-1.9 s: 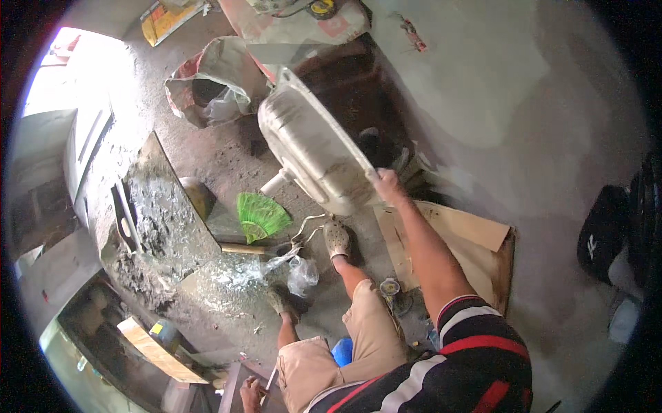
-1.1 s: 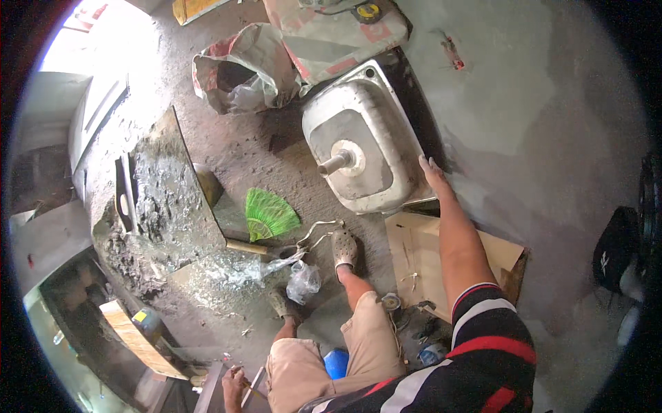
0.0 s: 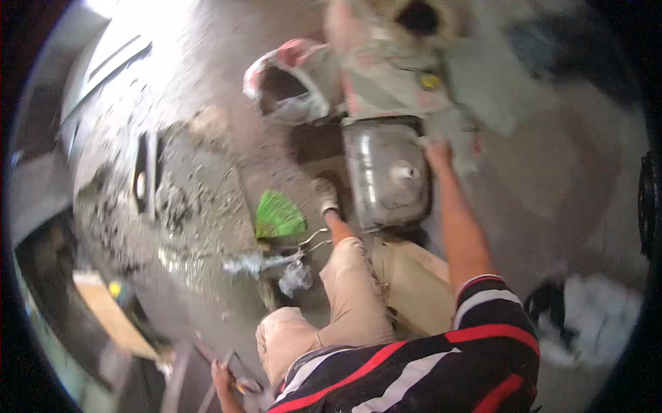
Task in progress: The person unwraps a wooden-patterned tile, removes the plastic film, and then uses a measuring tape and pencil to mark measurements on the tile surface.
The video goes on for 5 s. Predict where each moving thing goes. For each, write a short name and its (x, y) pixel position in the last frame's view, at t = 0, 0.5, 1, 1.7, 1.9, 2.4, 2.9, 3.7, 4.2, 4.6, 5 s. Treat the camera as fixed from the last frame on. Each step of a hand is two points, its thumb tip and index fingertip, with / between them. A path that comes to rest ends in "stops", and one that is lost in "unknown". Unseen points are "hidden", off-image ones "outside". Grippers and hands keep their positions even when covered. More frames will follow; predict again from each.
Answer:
yellow and black tape measure: (429, 81) (445, 70) (404, 192) (199, 408) (187, 408) (125, 387) (112, 383) (120, 387) (108, 373) (109, 374) (108, 359)
yellow pencil: (239, 388) hidden hidden (228, 411) (219, 410) (138, 392) (117, 381) (105, 369) (105, 366) (108, 368) (108, 355)
left hand: (226, 362)/(224, 357) (272, 359)/(271, 355) (252, 340)/(250, 335) (190, 398)/(197, 394) (183, 398)/(186, 392) (128, 391)/(123, 379) (116, 386)/(113, 380) (122, 389)/(119, 383) (109, 374)/(111, 367) (113, 375)/(113, 369) (120, 366)/(121, 365)
right hand: (429, 142)/(439, 136) (442, 70)/(451, 56) (390, 206)/(393, 196) outside/(182, 401) outside/(170, 406) (131, 388)/(124, 380) (119, 382)/(115, 379) (112, 376)/(110, 371) (101, 367)/(109, 367) (106, 371)/(111, 367) (111, 361)/(106, 350)

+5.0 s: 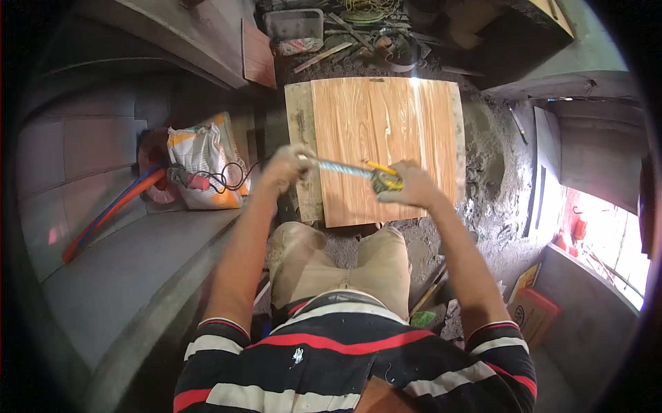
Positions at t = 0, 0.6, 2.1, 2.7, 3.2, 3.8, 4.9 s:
yellow and black tape measure: (387, 182) (383, 90) (373, 86) (373, 86) (374, 86) (373, 86) (369, 108)
yellow pencil: (380, 167) (381, 83) (359, 84) (359, 81) (360, 81) (359, 80) (368, 123)
roll of masking tape: hidden (286, 89) (291, 91) (291, 91) (292, 92) (292, 92) (300, 115)
left hand: (315, 162)/(313, 158) (307, 85)/(305, 84) (313, 84)/(310, 82) (312, 85)/(312, 84) (312, 84)/(312, 84) (312, 85)/(312, 85) (321, 119)/(315, 114)
right hand: (384, 198)/(394, 171) (388, 101)/(393, 86) (343, 85)/(344, 87) (342, 83)/(343, 86) (342, 83)/(344, 85) (342, 84)/(345, 85) (361, 115)/(361, 111)

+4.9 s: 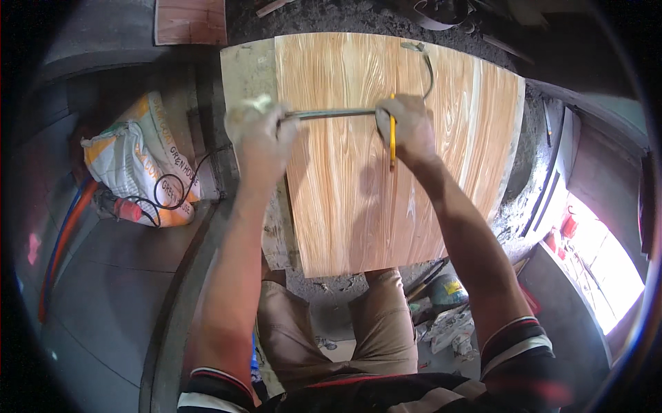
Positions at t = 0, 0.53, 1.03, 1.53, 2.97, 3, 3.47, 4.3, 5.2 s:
yellow and black tape measure: (405, 112) (432, 140) (430, 138) (444, 144) stops
yellow pencil: (393, 134) (435, 152) (433, 153) (399, 168) (337, 187) (340, 186) (359, 152) (368, 157) (378, 139)
roll of masking tape: (246, 116) (281, 186) (292, 193) (333, 182) (329, 164) (333, 165) (336, 145) (347, 145) (352, 129)
left hand: (293, 124)/(281, 108) (299, 184)/(281, 163) (300, 190)/(302, 186) (307, 164)/(322, 160) (301, 137)/(311, 140) (303, 135)/(312, 138) (315, 127)/(317, 118) (313, 113)/(314, 116) (322, 100)/(315, 106)
right hand: (380, 115)/(380, 104) (428, 132)/(428, 127) (426, 135)/(429, 127) (378, 167)/(379, 154) (325, 199)/(330, 183) (329, 197)/(334, 181) (345, 165)/(345, 147) (355, 157)/(357, 153) (362, 144)/(360, 141)

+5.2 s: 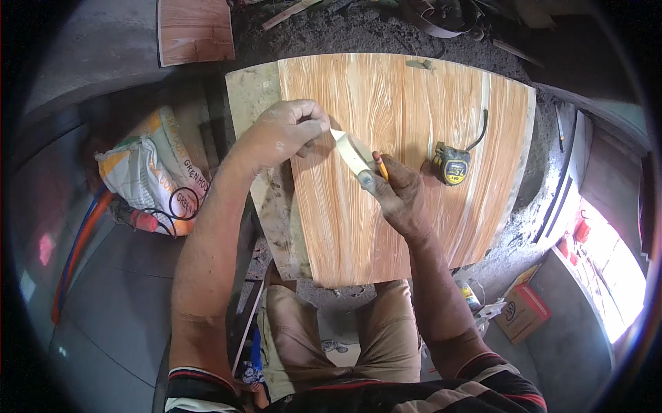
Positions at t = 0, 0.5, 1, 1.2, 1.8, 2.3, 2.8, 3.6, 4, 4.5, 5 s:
yellow pencil: (382, 167) (378, 94) (385, 51) (389, 49) (377, 46) (376, 49) (368, 68) (366, 175) (363, 205) (364, 230) (365, 220)
roll of masking tape: (356, 157) (345, 97) (354, 78) (357, 80) (350, 83) (350, 84) (348, 101) (344, 180) (343, 205) (347, 229) (354, 224)
left hand: (325, 128)/(318, 132) (325, 50)/(317, 47) (332, 35)/(327, 36) (333, 38)/(328, 39) (331, 50)/(328, 50) (339, 52)/(332, 58) (342, 54)/(330, 55) (339, 53)/(331, 52) (339, 52)/(330, 52) (339, 53)/(332, 52) (331, 64)/(324, 55)
right hand: (365, 173)/(363, 168) (357, 110)/(349, 119) (370, 63)/(359, 71) (369, 62)/(359, 69) (360, 61)/(356, 73) (357, 62)/(352, 74) (347, 85)/(346, 95) (356, 188)/(351, 192) (354, 214)/(348, 223) (354, 238)/(353, 236) (355, 231)/(354, 233)

